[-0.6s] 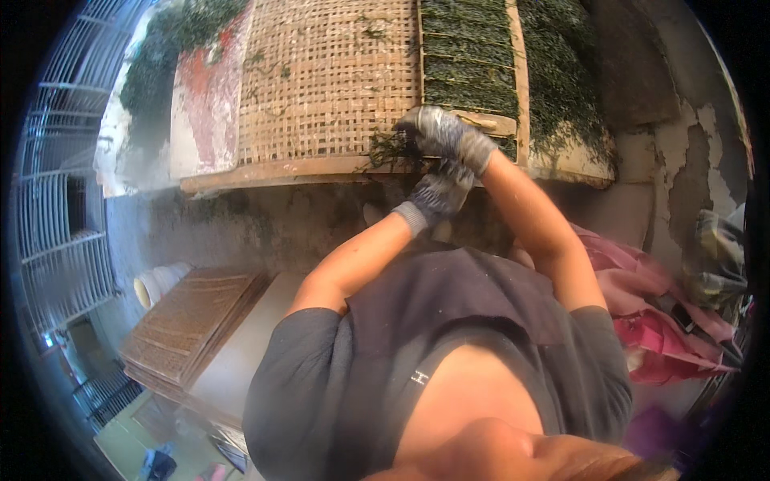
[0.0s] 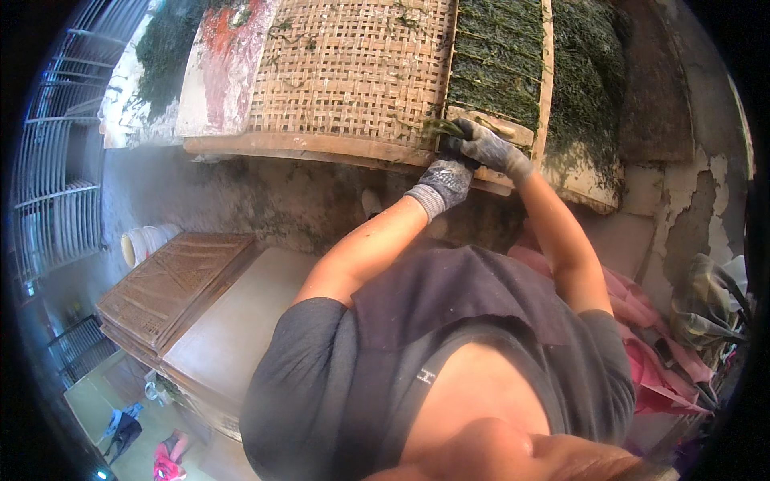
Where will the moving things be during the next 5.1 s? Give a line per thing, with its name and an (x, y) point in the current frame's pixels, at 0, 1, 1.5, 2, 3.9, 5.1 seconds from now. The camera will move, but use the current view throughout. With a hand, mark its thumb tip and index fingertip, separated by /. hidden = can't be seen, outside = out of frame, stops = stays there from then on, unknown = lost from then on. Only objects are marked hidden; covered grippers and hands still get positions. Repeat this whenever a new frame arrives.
wooden hand trowel: (493, 126) (493, 126) (481, 128) (472, 148) hidden hidden
ladder-like wooden mold frame: (497, 63) (497, 63) (497, 63) (497, 63) (517, 48) (561, 24)
small clump of seaweed: (443, 132) (467, 147) (466, 148) hidden hidden hidden
left hand: (464, 178)/(469, 161) (452, 165)/(461, 146) (433, 140)/(424, 138) (449, 135)/(429, 118) (447, 143)/(443, 157) (499, 26)/(501, 39)
right hand: (454, 147)/(443, 128) (489, 163)/(483, 144) (496, 143)/(491, 122) (483, 160)/(481, 141) (447, 174)/(441, 151) (517, 83)/(531, 52)

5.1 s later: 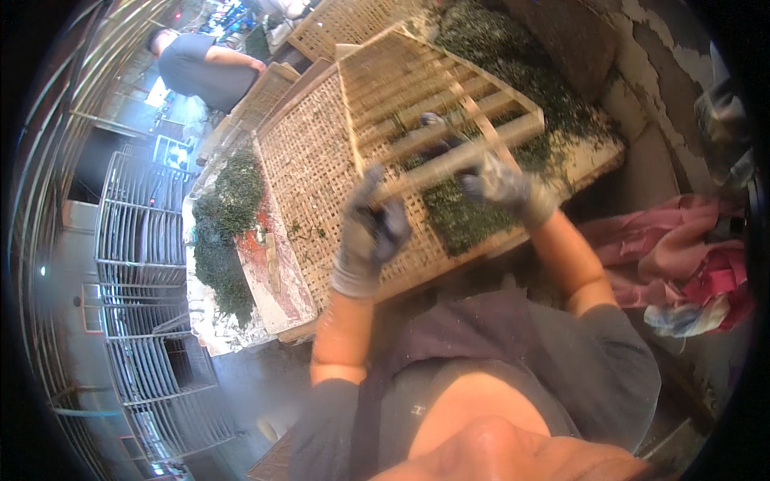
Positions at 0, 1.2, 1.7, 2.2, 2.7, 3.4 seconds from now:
wooden hand trowel: hidden (272, 259) (272, 259) (272, 259) (304, 235) (414, 166)
ladder-like wooden mold frame: (423, 102) (360, 171) (359, 163) (359, 163) (359, 163) hidden
red and white worn board: (259, 250) (259, 250) (250, 257) (249, 253) (267, 239) (365, 160)
round heap of green seaweed: (238, 192) (238, 192) (238, 192) (243, 191) (261, 176) (335, 93)
left hand: (376, 179)/(389, 178) (354, 221)/(350, 211) (278, 273)/(277, 268) (265, 295)/(266, 295) (256, 261)/(271, 255) (324, 204)/(348, 201)
right hand: (443, 174)/(425, 149) (408, 274)/(397, 248) (357, 272)/(352, 255) (302, 276)/(315, 272) (325, 205)/(324, 193) (428, 114)/(432, 124)

